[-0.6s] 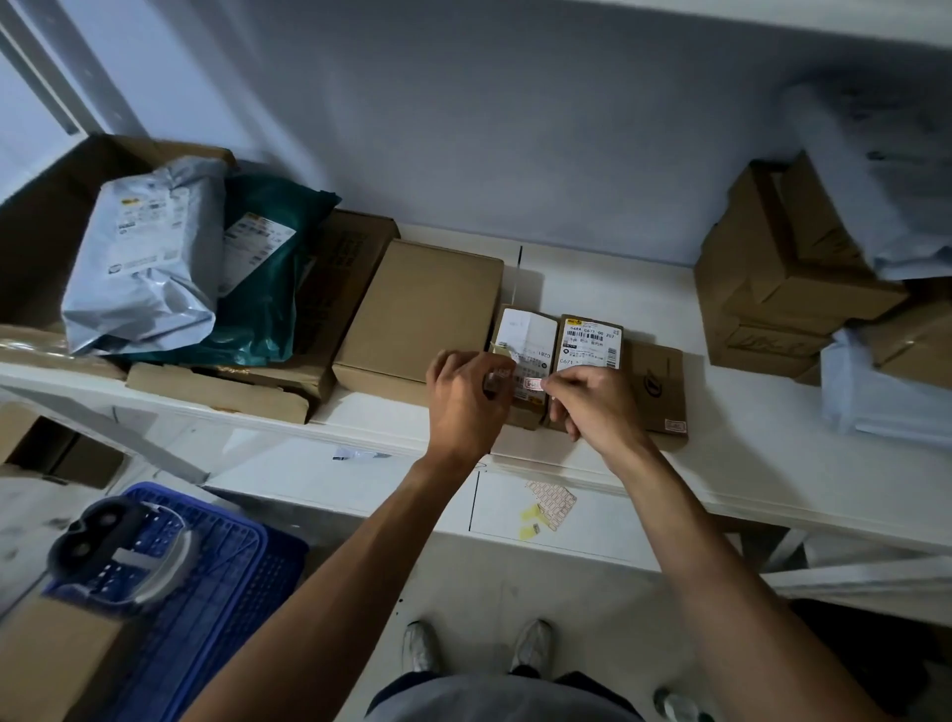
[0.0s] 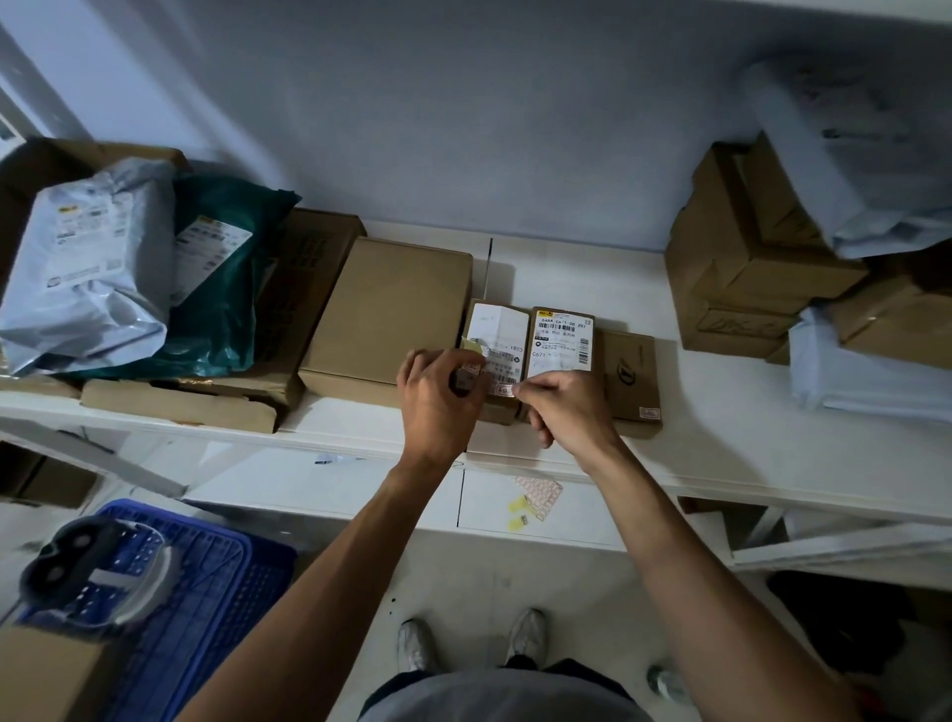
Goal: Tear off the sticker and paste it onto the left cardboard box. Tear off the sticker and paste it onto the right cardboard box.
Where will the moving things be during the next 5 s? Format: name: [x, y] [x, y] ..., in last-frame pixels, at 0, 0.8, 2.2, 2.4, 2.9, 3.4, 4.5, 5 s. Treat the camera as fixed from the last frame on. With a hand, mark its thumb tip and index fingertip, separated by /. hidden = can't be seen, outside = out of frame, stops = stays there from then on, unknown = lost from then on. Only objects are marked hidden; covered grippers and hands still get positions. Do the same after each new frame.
yellow sticker backing strip: [472, 348] [474, 345] [448, 329] [449, 338] [456, 346] [435, 328] [404, 318] [400, 314]
small red-and-white sticker: hidden hidden [447, 349] [448, 354] [461, 363] [441, 345] [404, 335] [402, 333]
left hand: [485, 378]/[477, 364] [504, 385]/[479, 368] [446, 352]/[455, 345] [447, 358]/[446, 343] [465, 366]/[461, 371] [434, 347]/[439, 348] [397, 328]/[409, 340] [388, 325]/[401, 335]
right hand: [518, 388]/[513, 400] [520, 389]/[516, 404] [536, 365]/[542, 376] [534, 359]/[538, 371] [524, 360]/[523, 364] [457, 343]/[459, 344] [416, 339]/[422, 338] [412, 331]/[416, 333]

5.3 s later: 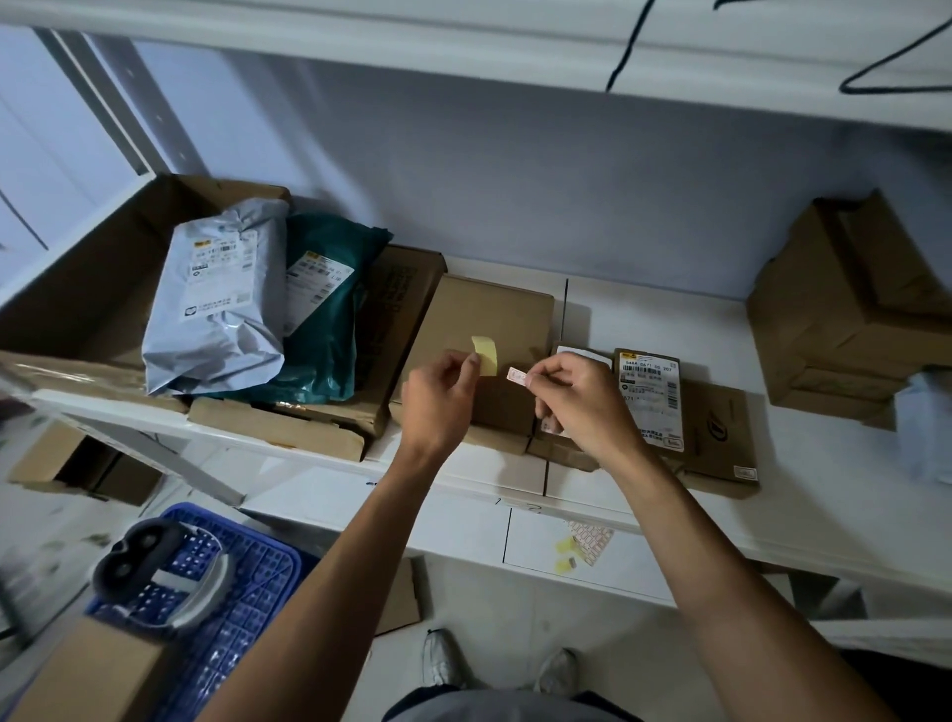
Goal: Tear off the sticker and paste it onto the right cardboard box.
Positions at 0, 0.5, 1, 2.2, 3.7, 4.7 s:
yellow sticker backing strip: [485, 354] [480, 371] [480, 371] [481, 370] [560, 369] [748, 420]
small red-and-white sticker: [516, 377] [513, 414] [505, 414] hidden hidden hidden
left hand: [469, 357]/[476, 367] [468, 371]/[469, 378] [468, 372]/[471, 379] [468, 372]/[471, 377] [537, 387]/[547, 379] [548, 414]/[548, 390]
right hand: [532, 377]/[528, 384] [525, 414]/[522, 420] [503, 406]/[520, 418] [503, 410]/[533, 428] [570, 380]/[566, 390] [746, 446]/[749, 444]

